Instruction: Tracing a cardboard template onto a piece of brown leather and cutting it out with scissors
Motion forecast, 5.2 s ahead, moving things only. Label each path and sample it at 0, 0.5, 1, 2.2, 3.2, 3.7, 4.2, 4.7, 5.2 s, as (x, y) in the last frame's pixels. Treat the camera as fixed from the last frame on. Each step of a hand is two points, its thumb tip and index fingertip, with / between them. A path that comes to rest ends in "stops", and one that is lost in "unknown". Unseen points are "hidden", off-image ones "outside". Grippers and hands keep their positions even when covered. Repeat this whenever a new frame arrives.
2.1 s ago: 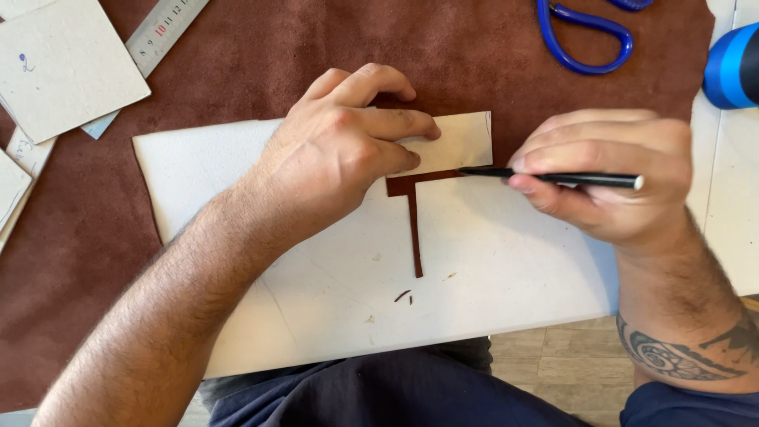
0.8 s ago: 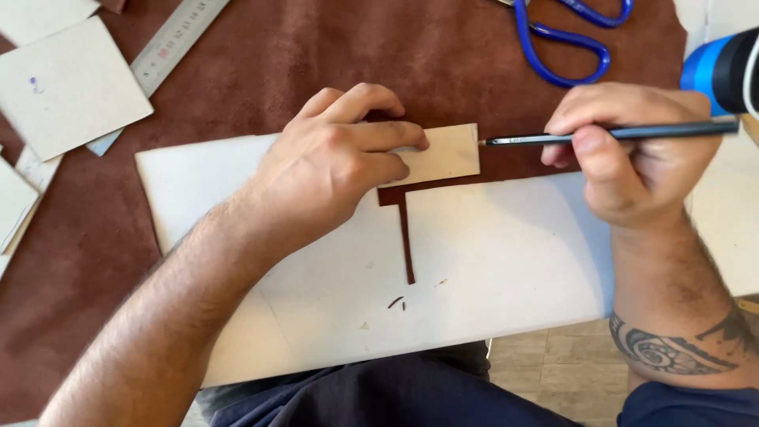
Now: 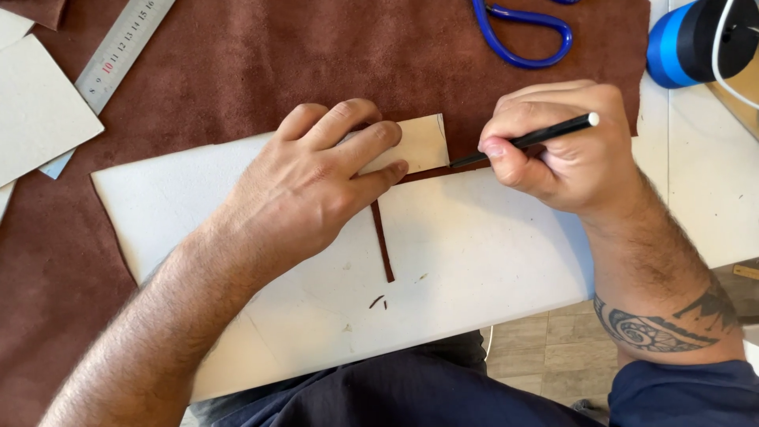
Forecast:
black pen: (523, 141) (522, 139) (526, 136) (518, 121) (520, 108) (528, 90) (531, 77) (535, 75) (491, 91)
left hand: (395, 170)/(394, 168) (393, 170)/(395, 168) (390, 170)/(397, 168) (392, 172)/(397, 168) (343, 198)/(385, 168) (348, 210)/(376, 189) (356, 211)/(380, 182) (357, 210)/(381, 179) (361, 207)/(381, 178)
right hand: (479, 138)/(489, 154) (478, 133)/(489, 153) (484, 132)/(495, 149) (484, 113)/(487, 119) (485, 99)/(486, 111) (495, 79)/(488, 98) (499, 66)/(491, 83) (504, 63)/(497, 81) (459, 81)/(453, 94)

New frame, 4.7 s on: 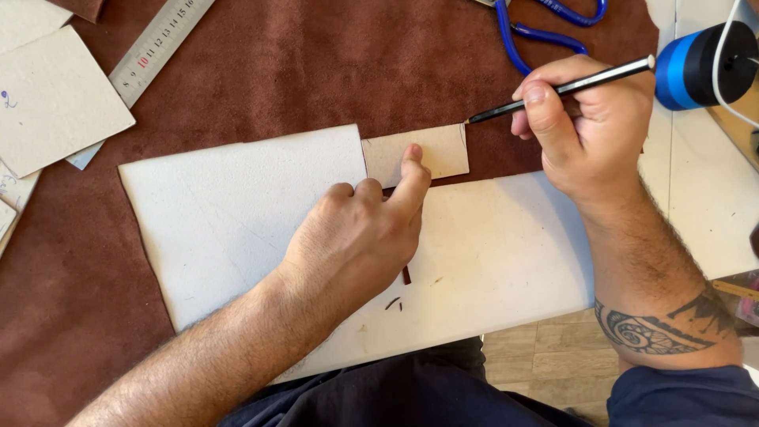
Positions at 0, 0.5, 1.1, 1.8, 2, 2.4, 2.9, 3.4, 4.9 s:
black pen: (560, 91) (519, 104) (455, 119) (444, 118) (443, 119) (594, 64) (647, 60) (758, 62) outside
small rectangular cardboard template: (415, 155) (415, 155) (415, 155) (415, 155) (415, 155) (415, 155) (415, 155) (418, 161) (523, 140)
left hand: (378, 212)/(401, 183) (381, 209)/(401, 182) (386, 217)/(394, 193) (386, 217)/(395, 192) (383, 217)/(393, 200) (373, 212)/(399, 181) (409, 182)/(413, 136) (410, 187)/(410, 139) (490, 170)/(488, 121)
right hand: (532, 79)/(520, 95) (491, 93)/(480, 105) (428, 119)/(424, 119) (422, 124)/(415, 120) (428, 123)/(418, 115) (598, 53)/(565, 54) (669, 40)/(622, 38) outside/(708, 41) outside/(724, 65)

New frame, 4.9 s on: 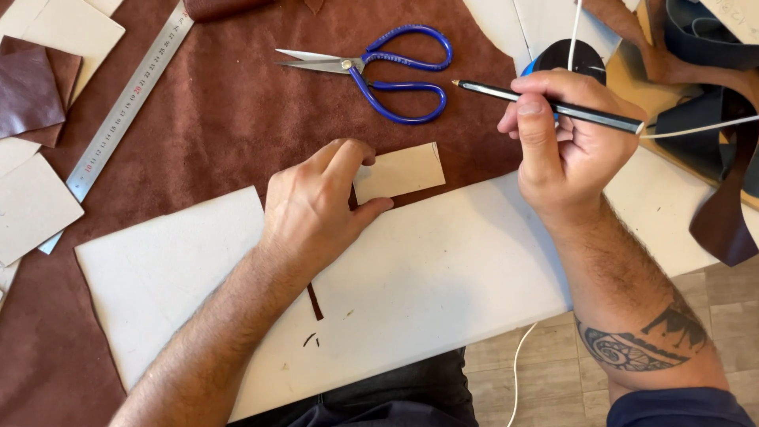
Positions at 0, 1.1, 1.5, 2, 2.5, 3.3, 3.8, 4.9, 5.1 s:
black pen: (548, 104) (504, 114) (423, 150) (423, 146) stops
left hand: (386, 203)/(362, 163) (336, 209)/(322, 210) (313, 203)/(313, 212) (310, 205)/(307, 215) (311, 205)/(307, 216) (313, 205)/(305, 220) (356, 285)/(367, 280) (362, 290)/(380, 263) (363, 290)/(380, 263)
right hand: (532, 92)/(519, 84) (480, 122)/(474, 118) (399, 190)/(410, 167) (401, 183)/(409, 167) (399, 187)/(409, 167) stops

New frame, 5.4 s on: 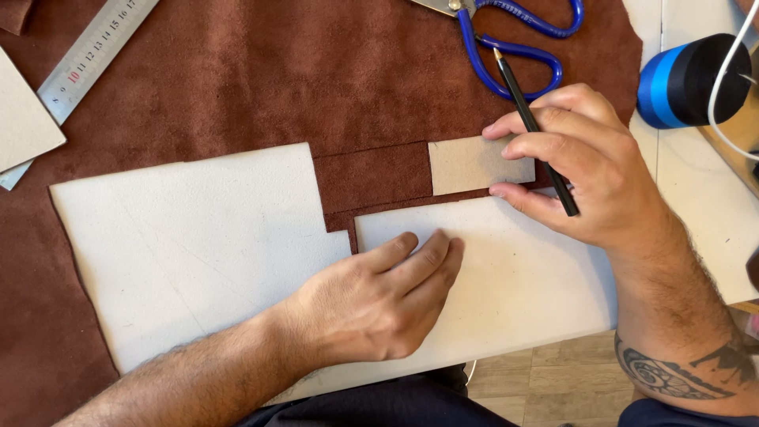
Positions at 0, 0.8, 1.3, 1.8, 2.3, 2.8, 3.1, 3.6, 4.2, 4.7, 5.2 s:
black pen: (534, 133) (538, 132) (534, 132) (535, 133) (675, 104) (676, 106) (698, 97) (747, 105) (678, 97) (531, 118) (532, 124)
small rectangular cardboard template: (482, 163) (482, 162) (481, 162) (482, 163) (483, 161) (480, 161) (485, 161) (479, 160) (559, 120) (480, 163) (481, 164)
left hand: (437, 294)/(457, 256) (452, 347)/(465, 266) (449, 343)/(459, 268) (452, 342)/(466, 221) (450, 339)/(462, 218) (467, 333)/(477, 204) (488, 303)/(478, 201) (438, 164)/(470, 139) (522, 265)/(512, 260) (461, 292)/(433, 277) (458, 339)/(456, 251)
right hand: (483, 181)/(510, 154) (485, 182)/(512, 154) (484, 179)/(511, 155) (484, 180)/(510, 154) (649, 123)/(625, 86) (624, 90)/(618, 83) (666, 90)/(645, 82) (716, 87)/(691, 72) (581, 125)/(603, 121) (518, 132)/(501, 151) (510, 121)/(497, 146)

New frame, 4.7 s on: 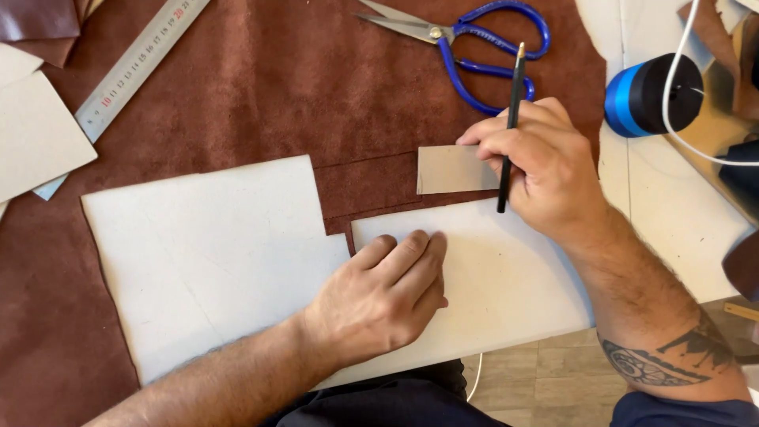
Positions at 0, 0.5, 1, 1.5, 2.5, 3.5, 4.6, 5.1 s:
black pen: (511, 128) (512, 133) (497, 150) (500, 144) hidden (502, 141) (504, 141) (600, 136)
left hand: (452, 285)/(427, 272) (453, 332)/(448, 249) (453, 336)/(453, 252) (454, 336)/(452, 252) (452, 335)/(453, 252) (465, 317)/(454, 226) (464, 323)/(452, 230) (461, 324)/(452, 230)
right hand: (500, 140)/(486, 158) (493, 131)/(482, 153) (448, 194)/(469, 168) (449, 190)/(470, 168) unknown

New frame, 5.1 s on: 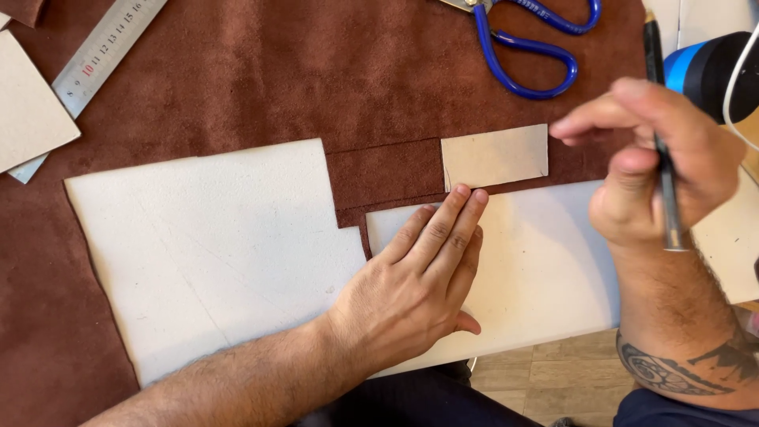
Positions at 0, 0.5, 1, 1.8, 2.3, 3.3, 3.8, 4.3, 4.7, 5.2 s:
black pen: (662, 130) (678, 113) (707, 108) (672, 101) (656, 107) (562, 139) (554, 131) (624, 108) (698, 125) (646, 159)
left hand: (477, 325)/(473, 226) (479, 330)/(475, 225) (485, 317)/(499, 206) (498, 315)/(511, 197) (497, 315)/(510, 198) (496, 316)/(507, 200) (495, 317)/(506, 201) (496, 315)/(506, 201) (497, 279)/(509, 189) (474, 190)/(503, 183)
right hand: (616, 155)/(600, 97) (625, 95)/(612, 78) (637, 92)/(614, 99) (614, 83)/(596, 106) (594, 91)/(581, 109) (507, 136)/(502, 129) (498, 130)/(494, 127) (550, 111)/(536, 117) (636, 117)/(611, 130) (576, 156)/(582, 169)

